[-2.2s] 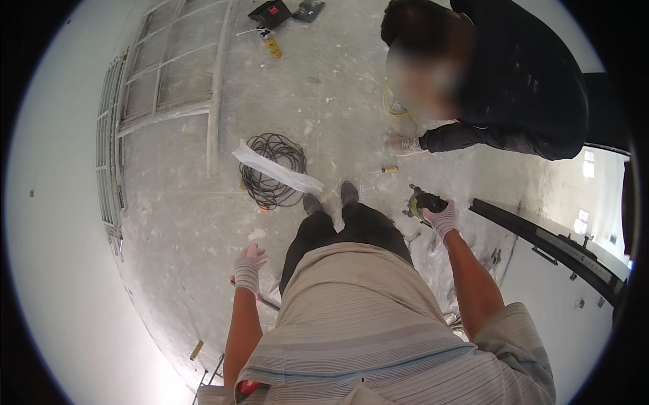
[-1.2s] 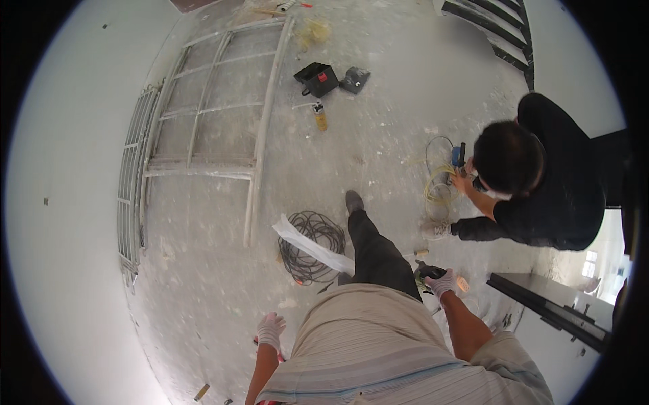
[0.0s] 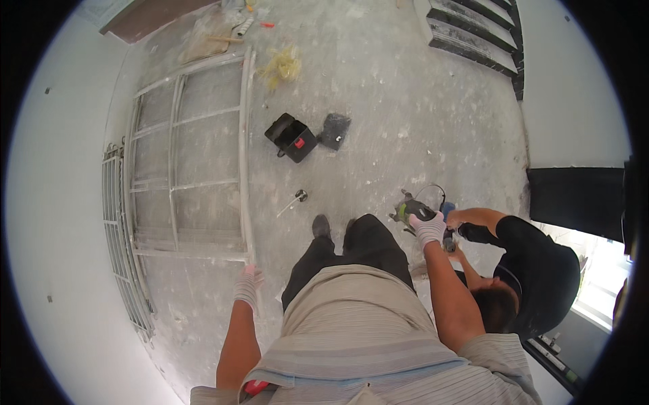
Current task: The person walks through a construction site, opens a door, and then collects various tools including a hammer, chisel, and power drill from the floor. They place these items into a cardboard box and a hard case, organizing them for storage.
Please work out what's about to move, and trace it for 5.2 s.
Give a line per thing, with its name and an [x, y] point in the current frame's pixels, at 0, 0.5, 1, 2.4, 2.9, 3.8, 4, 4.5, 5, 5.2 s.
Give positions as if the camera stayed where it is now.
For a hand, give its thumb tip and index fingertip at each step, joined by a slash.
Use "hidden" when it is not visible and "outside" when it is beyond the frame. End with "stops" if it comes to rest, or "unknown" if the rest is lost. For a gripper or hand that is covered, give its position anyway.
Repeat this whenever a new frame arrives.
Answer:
green and black laser level: [415, 213] [436, 152] [441, 70] [300, 32] [305, 54] [325, 56] [333, 46] [301, 79] [263, 112] [261, 116]
left hand: [251, 265]/[252, 265] [272, 228]/[275, 234] [312, 156]/[315, 163] [337, 45]/[339, 46] [337, 63]/[339, 62] [333, 48]/[335, 48] [339, 37]/[339, 36] [325, 94]/[326, 98] [308, 137]/[312, 145] [309, 139]/[310, 146]
right hand: [412, 216]/[433, 214] [437, 153]/[451, 155] [443, 71]/[453, 70] [305, 26]/[293, 27] [310, 47]/[294, 51] [326, 47]/[315, 52] [335, 37]/[322, 43] [305, 70]/[289, 76] [265, 102]/[249, 112] [264, 106]/[247, 116]

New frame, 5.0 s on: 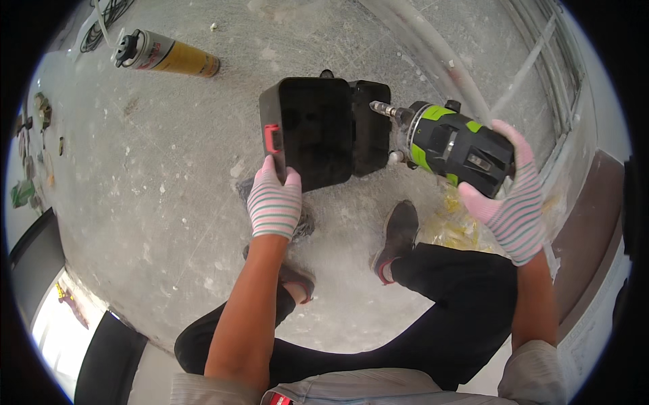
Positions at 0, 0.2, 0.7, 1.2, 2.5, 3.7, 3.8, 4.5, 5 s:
green and black laser level: [454, 148] [458, 132] [408, 126] [373, 122] [306, 117] [315, 127] [320, 124] [316, 118] [317, 119]
black hard case with red latch and handle: [315, 132] [315, 128] [319, 113] [324, 110] [336, 116] [328, 126] [333, 125] [331, 120] [331, 119]
left hand: [289, 168]/[273, 158] [285, 167]/[275, 154] [303, 154]/[294, 143] [309, 153]/[293, 143] [307, 150]/[295, 141] stops
right hand: [474, 188]/[498, 122] [475, 180]/[500, 102] [438, 158]/[452, 81] [391, 138]/[412, 78] [332, 122]/[294, 81] [333, 114]/[297, 114] [330, 115]/[294, 112] [350, 98]/[306, 112] [343, 99]/[298, 116]

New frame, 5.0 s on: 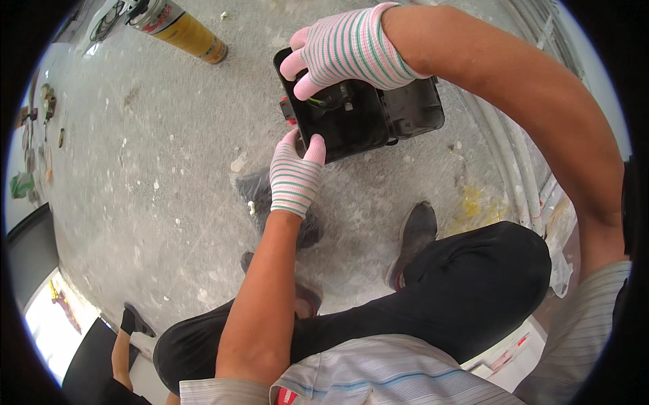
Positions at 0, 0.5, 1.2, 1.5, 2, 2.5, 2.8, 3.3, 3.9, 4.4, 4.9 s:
green and black laser level: [330, 93] [325, 89] [333, 104] [335, 98] [327, 88] [327, 70] [329, 72] [325, 84] [315, 72] [311, 75] [323, 81]
left hand: [316, 139]/[307, 134] [316, 138]/[303, 132] [320, 140]/[307, 134] [321, 141]/[302, 134] [320, 139]/[299, 130] [316, 138]/[301, 128] [314, 138]/[301, 126] [316, 139]/[299, 129] [314, 137]/[297, 129] [310, 138]/[298, 128] [312, 136]/[293, 127]
right hand: [357, 72]/[308, 90] [360, 112]/[307, 86] [374, 115]/[314, 80] [380, 104]/[312, 79] [350, 103]/[320, 60] [330, 86]/[321, 26] [343, 88]/[323, 33] [357, 95]/[306, 46] [332, 88]/[314, 51] [324, 92]/[306, 45] [361, 54]/[367, 13]

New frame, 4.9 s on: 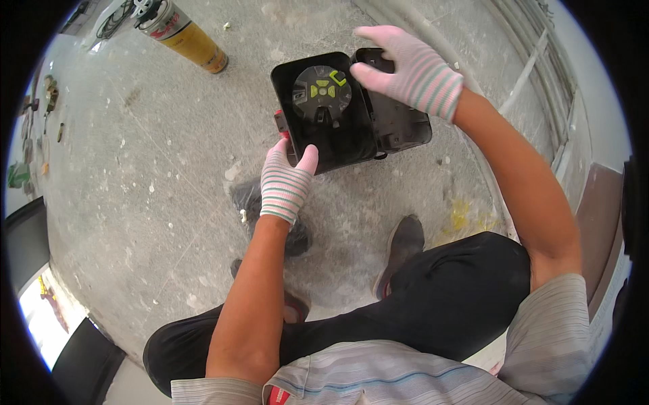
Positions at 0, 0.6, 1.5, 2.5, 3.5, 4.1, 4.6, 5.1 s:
black hard case with red latch and handle: [331, 113] [336, 112] [343, 108] [316, 115] [320, 111] [320, 109] [324, 110] [325, 110]
black plastic bag: [259, 215] [259, 215] [259, 215] [259, 215] [259, 215] [259, 215] [259, 215] [276, 223]
left hand: [308, 148]/[290, 138] [269, 134]/[281, 135] [270, 125]/[283, 126] [273, 120]/[278, 120] [273, 121]/[284, 118] [274, 117]/[267, 106] [274, 116]/[292, 113] [277, 179]/[257, 166]
right hand: [358, 71]/[367, 31] [430, 100]/[418, 115] [448, 109]/[441, 96] [313, 109]/[296, 69] [313, 109]/[299, 70] [313, 109]/[299, 70] [309, 105]/[294, 69] [312, 105]/[303, 70]

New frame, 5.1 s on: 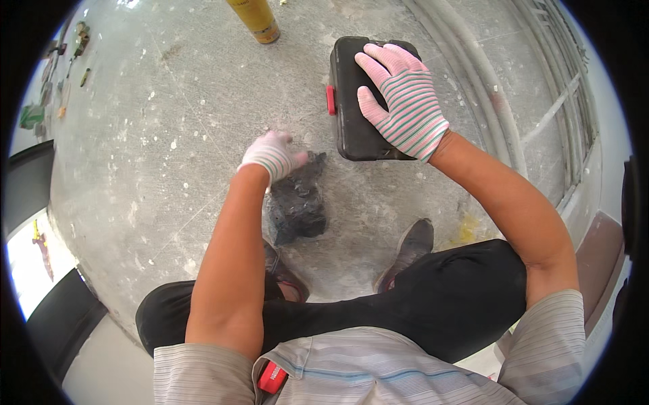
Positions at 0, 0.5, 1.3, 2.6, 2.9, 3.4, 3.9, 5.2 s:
black plastic bag: [297, 200] [300, 206] [281, 130] [224, 152] [225, 161] [233, 158] [233, 156] [230, 142]
left hand: [306, 157]/[286, 142] [295, 186]/[281, 165] [261, 126]/[245, 109] [209, 155]/[183, 152] [209, 164]/[183, 165] [217, 164]/[188, 159] [212, 161]/[184, 158] [216, 157]/[189, 152]
right hand: [366, 91]/[364, 58] [369, 91]/[367, 61] [398, 86]/[397, 65] [381, 145]/[375, 140] [382, 146]/[379, 143] [384, 145]/[383, 142] [391, 147]/[387, 138] [437, 50]/[430, 55]

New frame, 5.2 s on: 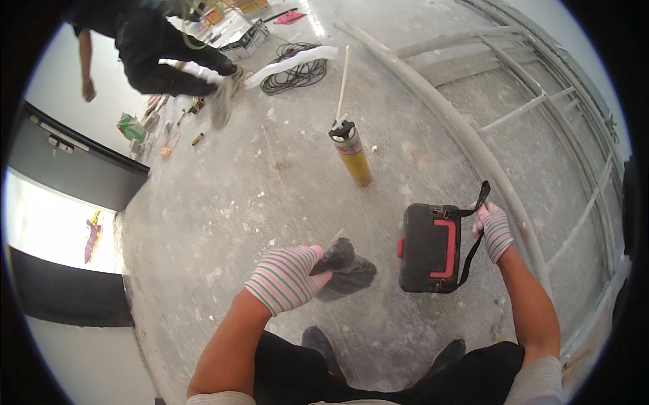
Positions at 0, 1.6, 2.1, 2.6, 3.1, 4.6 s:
black hard case with red latch and handle: [430, 248] [247, 346] [103, 163] [152, 63] [216, 51] [189, 34]
black plastic bag: [344, 270] [143, 342] [110, 353] [82, 296] [95, 229] [130, 111]
left hand: [330, 274]/[312, 265] [130, 356]/[137, 358] [99, 358]/[106, 363] [68, 306]/[72, 317] [87, 230]/[88, 244] [119, 115]/[117, 126]
right hand: [479, 204]/[475, 208] [368, 318]/[372, 344] [136, 147]/[139, 163] [169, 60]/[175, 70] [257, 29]/[260, 34] [206, 23]/[210, 25]

